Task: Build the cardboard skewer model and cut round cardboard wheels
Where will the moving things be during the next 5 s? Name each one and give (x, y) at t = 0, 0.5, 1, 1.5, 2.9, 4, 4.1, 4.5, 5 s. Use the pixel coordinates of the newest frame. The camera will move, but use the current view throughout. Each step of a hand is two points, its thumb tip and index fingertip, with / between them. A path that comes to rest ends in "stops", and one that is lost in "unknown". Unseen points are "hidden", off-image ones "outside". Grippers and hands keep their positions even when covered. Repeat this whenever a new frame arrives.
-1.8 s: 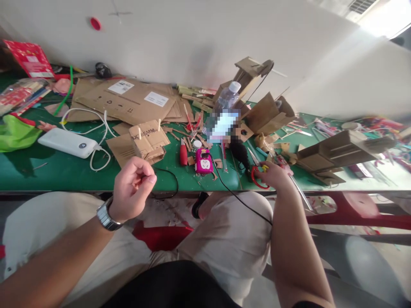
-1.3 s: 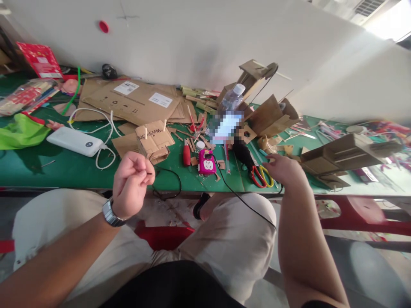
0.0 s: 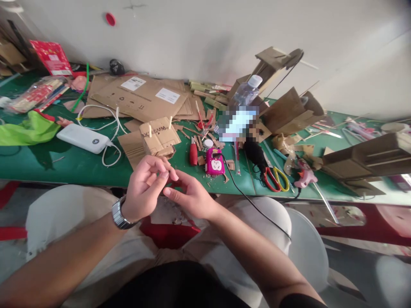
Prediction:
black string: (172, 182) (176, 167) (175, 152) (183, 174) (185, 177) (188, 186) (189, 185) (186, 181) (183, 184)
left hand: (170, 173)/(163, 173) (139, 153)/(123, 159) unknown
right hand: (160, 192)/(160, 182) (203, 168)/(202, 181) (288, 165)/(276, 184) (252, 165)/(246, 176) (195, 168)/(188, 175) (185, 195)/(180, 185) (185, 193)/(181, 186) (185, 181)/(186, 185) (210, 171)/(202, 176)

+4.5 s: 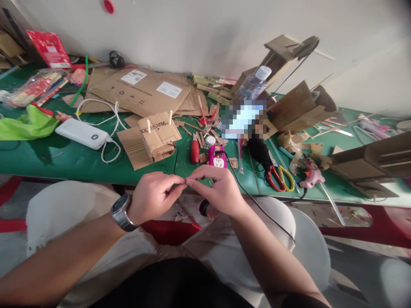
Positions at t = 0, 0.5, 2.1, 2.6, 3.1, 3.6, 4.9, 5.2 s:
black string: (186, 180) (182, 183) (194, 185) (192, 182) (194, 173) (188, 169) hidden hidden
small cardboard model with skewer pegs: (156, 137) (156, 137) (156, 137) (156, 137) (156, 137) (156, 137) (186, 168) (186, 171)
left hand: (186, 183)/(184, 186) (171, 177)/(171, 182) unknown
right hand: (185, 180)/(186, 184) (211, 171)/(203, 175) (231, 158)/(222, 169) (251, 150)/(227, 150) (173, 206)/(165, 192) (180, 184)/(176, 186) (182, 173)/(186, 180) (182, 177)/(187, 177)

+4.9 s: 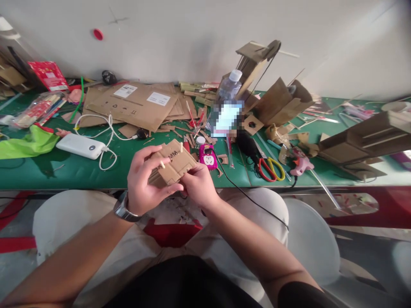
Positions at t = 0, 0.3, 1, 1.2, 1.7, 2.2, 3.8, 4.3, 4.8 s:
small cardboard model with skewer pegs: (173, 164) (174, 167) (172, 167) (172, 168) (173, 167) (174, 167) (179, 172) stops
left hand: (184, 186)/(168, 159) (188, 194)/(172, 165) (183, 191)/(165, 164) (183, 192)/(166, 164) (180, 190)/(165, 166) (183, 191)/(167, 166) (183, 196)/(173, 172) stops
right hand: (169, 169)/(174, 176) (169, 172)/(175, 173) (188, 174)/(175, 171) (189, 175)/(176, 172) (184, 182)/(176, 173) (181, 178)/(184, 180) unknown

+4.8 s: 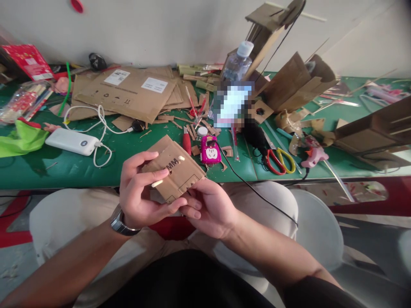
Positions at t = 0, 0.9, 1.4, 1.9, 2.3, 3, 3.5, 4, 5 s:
black string: hidden hidden hidden (204, 168) (204, 169) (204, 169) (203, 168) (202, 168) (185, 203)
left hand: (183, 197)/(169, 173) (182, 194)/(167, 171) (181, 193)/(167, 171) (183, 197)/(169, 173) (177, 192)/(162, 170) (182, 195)/(169, 172) (184, 193)/(172, 172) (182, 188)/(173, 171) (177, 185)/(161, 162)
right hand: (180, 181)/(186, 181) (185, 176)/(189, 169) (176, 180)/(181, 171) (178, 182)/(185, 186) (187, 183)/(184, 179) (195, 178)/(190, 171) (187, 175)/(191, 181) (185, 170)/(189, 175) (182, 172)/(183, 175)

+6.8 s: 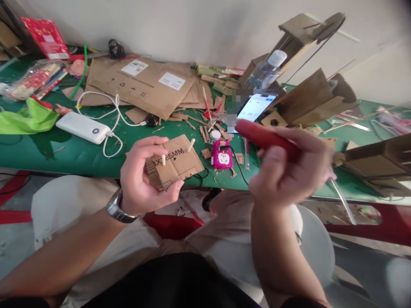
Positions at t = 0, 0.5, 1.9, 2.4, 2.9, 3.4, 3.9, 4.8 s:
black string: (199, 176) (199, 182) hidden (202, 182) (205, 177) (206, 175) (195, 201) (191, 178)
small cardboard model with skewer pegs: (175, 163) (177, 165) (181, 168) (181, 166) (179, 164) (178, 160) (183, 175) (181, 179)
craft knife with red handle: (260, 136) (228, 179) hidden (223, 166) (220, 161) (239, 138) (202, 157) hidden
left hand: (181, 179)/(169, 154) (187, 182)/(178, 159) (193, 189)/(184, 165) (189, 188)/(178, 161) (186, 186)/(173, 158) (186, 183)/(165, 144) (189, 198)/(169, 153) (193, 203)/(183, 171)
right hand: (268, 150)/(267, 131) (239, 194)/(237, 181) unknown

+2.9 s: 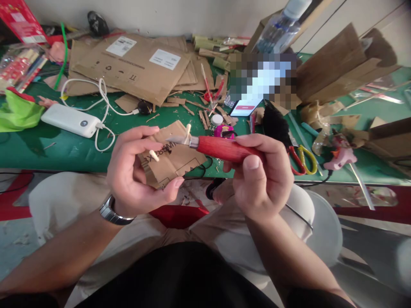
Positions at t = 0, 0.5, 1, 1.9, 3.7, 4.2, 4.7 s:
black string: (202, 169) (204, 166) (190, 198) (185, 171) hidden hidden (205, 135)
small cardboard model with skewer pegs: (171, 155) (169, 150) (174, 168) (175, 172) (156, 139) (143, 130) (145, 129)
craft knife with red handle: (220, 148) (243, 118) (202, 146) hidden (193, 151) stops
left hand: (182, 179)/(163, 148) (181, 176)/(150, 132) (184, 194)/(153, 142) (191, 197)/(174, 163) (165, 156)/(144, 120) (152, 140)/(130, 106) (151, 141)/(121, 97)
right hand: (245, 160)/(231, 139) (249, 140)/(256, 115) (198, 148)/(195, 143) (191, 174)/(181, 170) unknown

